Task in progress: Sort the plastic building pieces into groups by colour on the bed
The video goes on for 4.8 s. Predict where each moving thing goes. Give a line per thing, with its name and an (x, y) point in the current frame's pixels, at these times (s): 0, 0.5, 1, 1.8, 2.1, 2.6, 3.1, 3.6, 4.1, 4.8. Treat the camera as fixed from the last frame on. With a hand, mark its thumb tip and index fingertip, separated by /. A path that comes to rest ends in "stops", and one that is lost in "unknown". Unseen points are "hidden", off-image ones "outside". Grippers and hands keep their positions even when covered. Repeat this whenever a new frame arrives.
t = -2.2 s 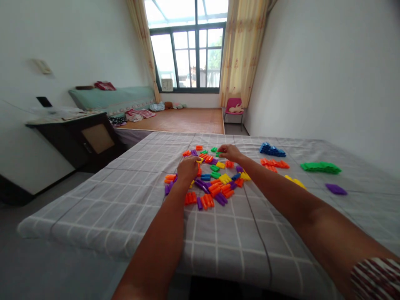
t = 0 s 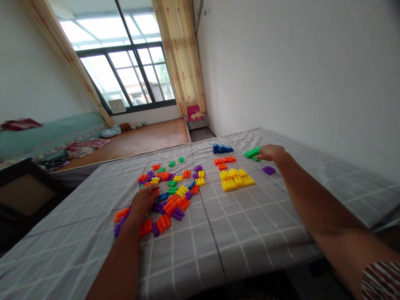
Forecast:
green building piece: (172, 183) (172, 183) (172, 183) (172, 183) (172, 183) (172, 183) (172, 183) hidden hidden (260, 157)
green building piece: (173, 190) (173, 190) hidden hidden (182, 185) (181, 184) (180, 186) (179, 184) (178, 183) (255, 155)
left hand: (155, 190)/(159, 188) (158, 185)/(162, 183) (177, 190)/(178, 183) (185, 191)/(186, 184) (183, 188)/(184, 183) (180, 184)/(183, 180) (176, 191)/(180, 182) (180, 188)/(181, 182) (176, 187)/(179, 180) (252, 160)/(253, 155)
right hand: (255, 158)/(262, 158) (229, 178)/(231, 178) (209, 183)/(209, 185) (188, 182)/(187, 180) (211, 159)/(210, 160) (236, 153)/(232, 153) (196, 181)/(197, 178) (185, 182)/(184, 182) unknown

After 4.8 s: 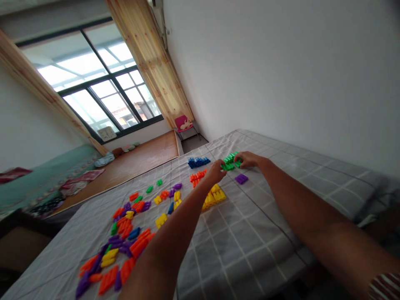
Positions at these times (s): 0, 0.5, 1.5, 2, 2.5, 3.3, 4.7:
left hand: (225, 173)/(225, 166) (231, 170)/(233, 165) (227, 171)/(229, 165) (230, 166)/(234, 164) (231, 170)/(230, 164) (216, 176)/(217, 172) (113, 243)/(119, 227)
right hand: (242, 167)/(235, 164) (243, 167)/(240, 164) (242, 166)/(239, 164) (242, 166)/(239, 165) (241, 166)/(238, 165) (237, 155)/(242, 163) (152, 196)/(153, 191)

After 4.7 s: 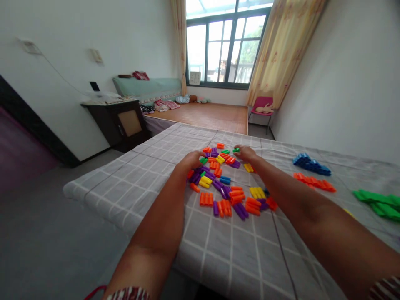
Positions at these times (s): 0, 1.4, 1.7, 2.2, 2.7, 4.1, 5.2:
green building piece: (236, 150) outside outside outside outside hidden hidden
green building piece: (204, 160) outside outside outside outside hidden hidden
green building piece: (254, 149) (254, 149) (254, 149) (254, 149) (254, 149) (246, 152) outside
green building piece: (226, 152) (226, 152) (226, 152) (226, 152) (226, 152) (224, 152) (336, 172)
left hand: (199, 165)/(205, 158) (376, 201)/(373, 190) outside/(399, 203) outside/(398, 202) outside (221, 155)/(227, 153) (336, 178)/(344, 172)
right hand: (234, 154)/(234, 150) outside outside/(398, 211) outside/(399, 210) outside (251, 156)/(242, 153) outside

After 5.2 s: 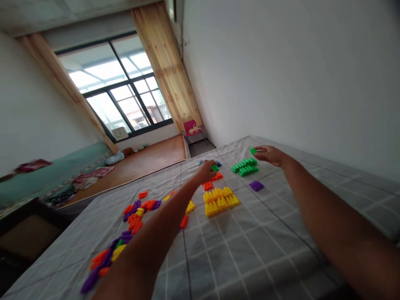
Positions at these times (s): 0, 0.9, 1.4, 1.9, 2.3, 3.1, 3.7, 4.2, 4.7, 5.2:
green building piece: (253, 151) (261, 165) (260, 165) (261, 167) hidden hidden hidden hidden hidden hidden
green building piece: (214, 168) (254, 166) (252, 166) hidden hidden hidden hidden hidden hidden hidden
orange building piece: hidden hidden hidden hidden (163, 243) (163, 243) (163, 243) (166, 206) (218, 180) (217, 170)
left hand: (215, 173)/(217, 166) (256, 168)/(255, 163) (255, 168)/(255, 166) (202, 174)/(204, 172) (119, 260)/(127, 249) (131, 246)/(140, 239) (141, 250)/(143, 236) (158, 237)/(162, 219) (160, 215)/(164, 211) (150, 216)/(154, 211)
right hand: (253, 155)/(254, 150) (260, 165)/(261, 167) (258, 167)/(259, 166) (263, 153)/(263, 157) (224, 161)/(225, 161) (161, 223)/(159, 222) (159, 225)/(156, 223) (175, 210)/(168, 200) (221, 186)/(218, 181) (222, 172)/(219, 167)

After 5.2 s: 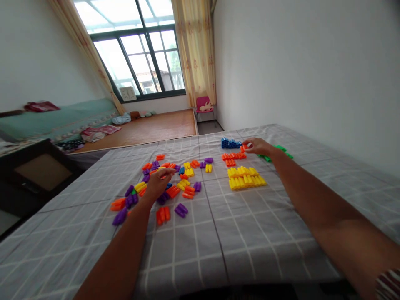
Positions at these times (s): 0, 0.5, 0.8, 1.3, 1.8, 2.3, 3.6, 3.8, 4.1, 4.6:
orange building piece: (245, 148) (247, 154) (247, 154) (238, 161) (238, 161) (238, 161) (238, 161) (238, 161) hidden hidden
orange building piece: (195, 164) (195, 164) (195, 164) (195, 164) (195, 166) (197, 169) (247, 156) (244, 158) stops
orange building piece: hidden hidden hidden (172, 169) (172, 169) (172, 169) (172, 169) (172, 169) (172, 169) (181, 168)
left hand: (173, 175)/(175, 172) (172, 177)/(176, 175) (170, 177)/(174, 175) (166, 179)/(172, 175) (148, 175)/(154, 171) (153, 176)/(159, 173) (152, 177)/(158, 173) (146, 176)/(152, 171) (140, 174)/(144, 169) (145, 174)/(150, 170)
right hand: (246, 152)/(242, 147) (253, 154)/(249, 152) (252, 155)/(247, 153) (236, 154)/(233, 151) (200, 165)/(192, 164) (198, 166)/(197, 163) (244, 154)/(252, 155) unknown

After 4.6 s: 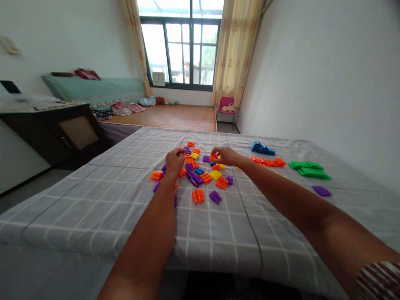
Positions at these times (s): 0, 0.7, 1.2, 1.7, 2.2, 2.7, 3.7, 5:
orange building piece: (214, 157) (272, 158) hidden hidden hidden hidden hidden hidden
orange building piece: (223, 182) (223, 182) (223, 182) (223, 182) (223, 182) (223, 182) (221, 181) (238, 184)
purple building piece: (230, 179) (230, 179) (230, 179) (230, 179) (230, 179) (230, 179) hidden (237, 183)
left hand: (182, 154)/(186, 151) (184, 156)/(187, 154) (180, 154)/(184, 151) (170, 152)/(173, 147) (159, 150)/(159, 144) (169, 151)/(171, 146) (173, 152)/(176, 149) (175, 154)/(178, 151)
right hand: (216, 160)/(213, 156) (273, 163)/(268, 158) (261, 156)/(254, 152) (197, 159)/(191, 156) (180, 172)/(180, 167) (215, 155)/(211, 155) (220, 187)/(219, 181) (243, 189)/(235, 188)

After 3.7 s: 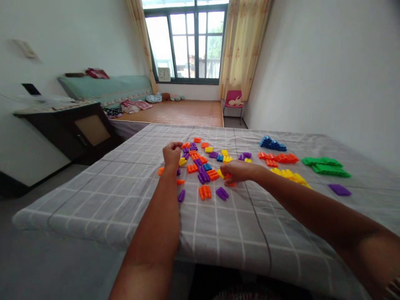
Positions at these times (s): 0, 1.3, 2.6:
orange building piece: (228, 178) (245, 181) hidden
right hand: (227, 183)/(226, 177) (251, 186)/(242, 185) (260, 149)/(255, 145)

